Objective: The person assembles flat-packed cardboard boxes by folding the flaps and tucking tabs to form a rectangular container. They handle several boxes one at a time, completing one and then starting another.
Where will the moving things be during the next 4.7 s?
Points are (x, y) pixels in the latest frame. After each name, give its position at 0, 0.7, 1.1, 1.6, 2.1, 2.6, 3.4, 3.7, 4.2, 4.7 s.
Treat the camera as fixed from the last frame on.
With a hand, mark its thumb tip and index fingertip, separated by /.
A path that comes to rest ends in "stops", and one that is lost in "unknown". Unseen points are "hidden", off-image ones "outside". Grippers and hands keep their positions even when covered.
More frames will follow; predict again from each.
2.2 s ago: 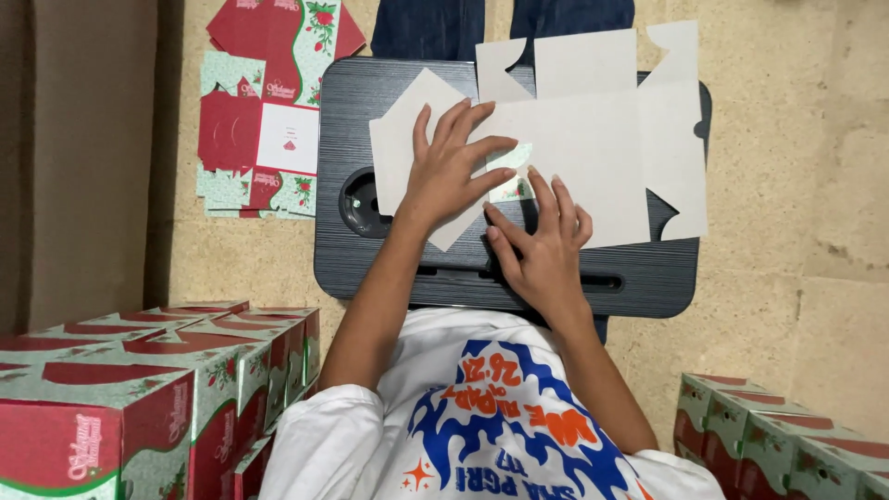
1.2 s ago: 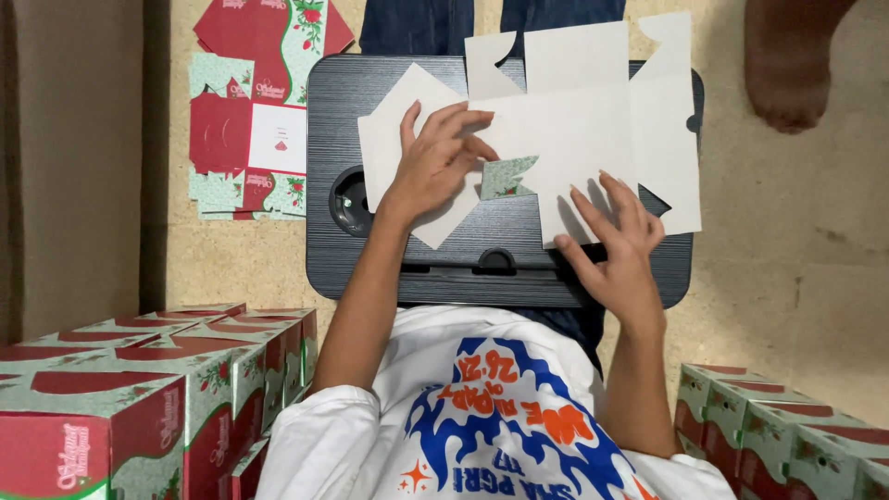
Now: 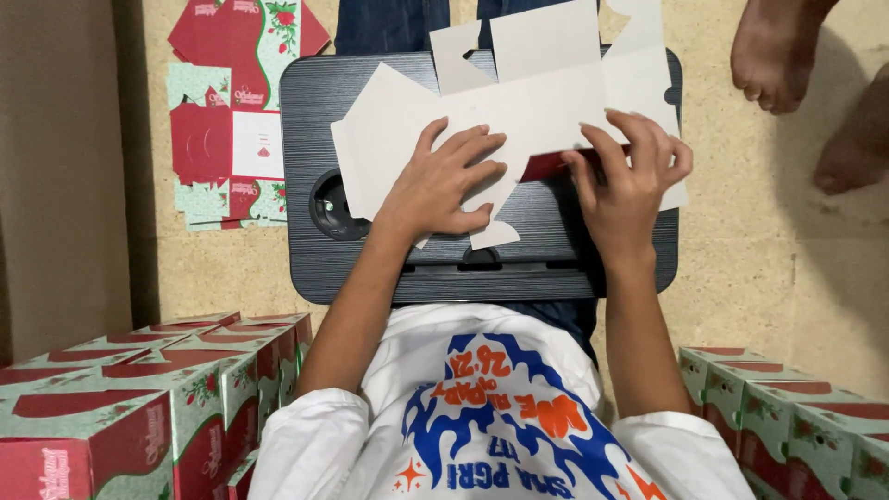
die-cut cardboard box blank, white inside with red and green print: (510, 132) (509, 129) (511, 130) (512, 130) (509, 131) (460, 129) (454, 128) stops
left hand: (495, 212)/(499, 177) (493, 210)/(528, 168) (490, 209)/(526, 168) (492, 208)/(527, 168) (489, 208)/(523, 166) (461, 156)/(450, 191) (529, 195)/(553, 176) (535, 194)/(561, 171) stops
right hand: (564, 145)/(584, 126) (521, 201)/(519, 185) (535, 188)/(533, 188) (572, 179)/(568, 177) (631, 170)/(625, 165) (638, 226)/(622, 186) (601, 156)/(637, 116) (583, 174)/(590, 162) (582, 183)/(577, 186) (636, 178)/(625, 165)

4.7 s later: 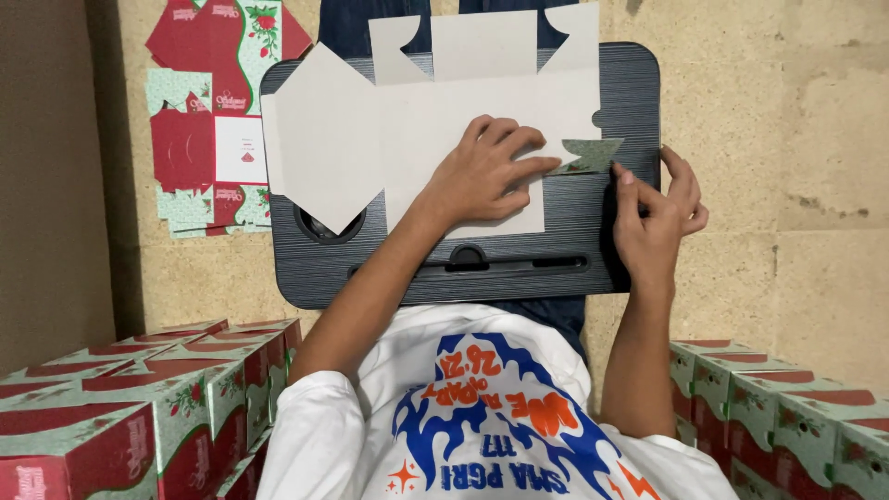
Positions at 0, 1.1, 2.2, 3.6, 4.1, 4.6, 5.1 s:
die-cut cardboard box blank, white inside with red and green print: (439, 131) (537, 133) (561, 114) (564, 110) stops
left hand: (522, 188)/(552, 165) (435, 231)/(420, 181) (465, 228)/(457, 169) (458, 181)/(447, 165) (461, 181)/(461, 149) (459, 184)/(461, 160) (473, 200)/(452, 170)
right hand: (623, 176)/(612, 163) (653, 176)/(658, 163) (476, 258)/(475, 239) (465, 230)/(469, 188) (451, 233)/(439, 216) (526, 187)/(522, 194) (528, 121)/(508, 119)

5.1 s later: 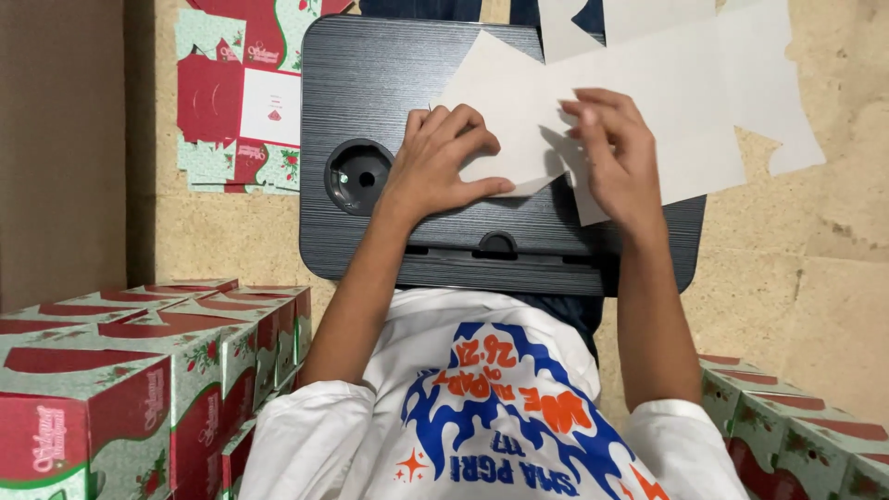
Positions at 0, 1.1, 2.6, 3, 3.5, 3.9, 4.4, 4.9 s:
die-cut cardboard box blank, white inside with red and green print: (621, 100) (626, 107) (627, 111) (632, 115) (559, 191) (584, 207) stops
left hand: (511, 187)/(491, 154) (457, 141)/(458, 109) (451, 137)/(456, 107) (494, 159)/(456, 82) (488, 52)/(478, 9) (512, 65)/(516, 56) (516, 84)/(519, 48) (527, 87)/(513, 48)
right hand: (586, 111)/(561, 107) (486, 133)/(494, 137) (532, 97)/(529, 113) (509, 107)/(521, 50) (536, 101)/(586, 87) (538, 58)/(528, 43) (539, 73)/(525, 45) (562, 65)/(550, 46)

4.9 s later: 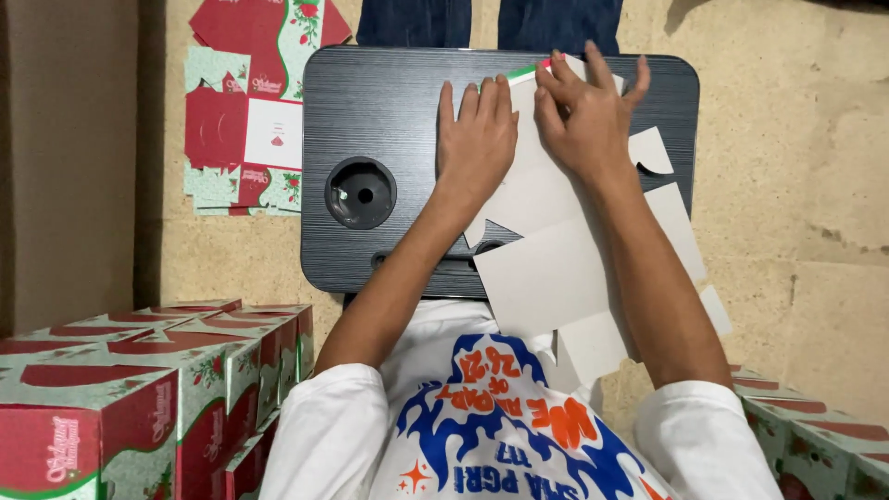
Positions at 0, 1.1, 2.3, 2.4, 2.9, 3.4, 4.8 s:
die-cut cardboard box blank, white inside with red and green print: (574, 221) (467, 177) (481, 139) stops
left hand: (515, 110)/(500, 76) (463, 305)/(482, 252) (520, 169)/(536, 161) (519, 167)/(539, 154) (524, 191)/(548, 166) (542, 177)/(554, 160) (531, 173)/(559, 173)
right hand: (546, 90)/(534, 73) (592, 283)/(586, 275) (615, 164)/(627, 164) (614, 164)/(625, 164) (603, 170)/(616, 170) (613, 173)/(624, 175) (581, 214)/(574, 199)

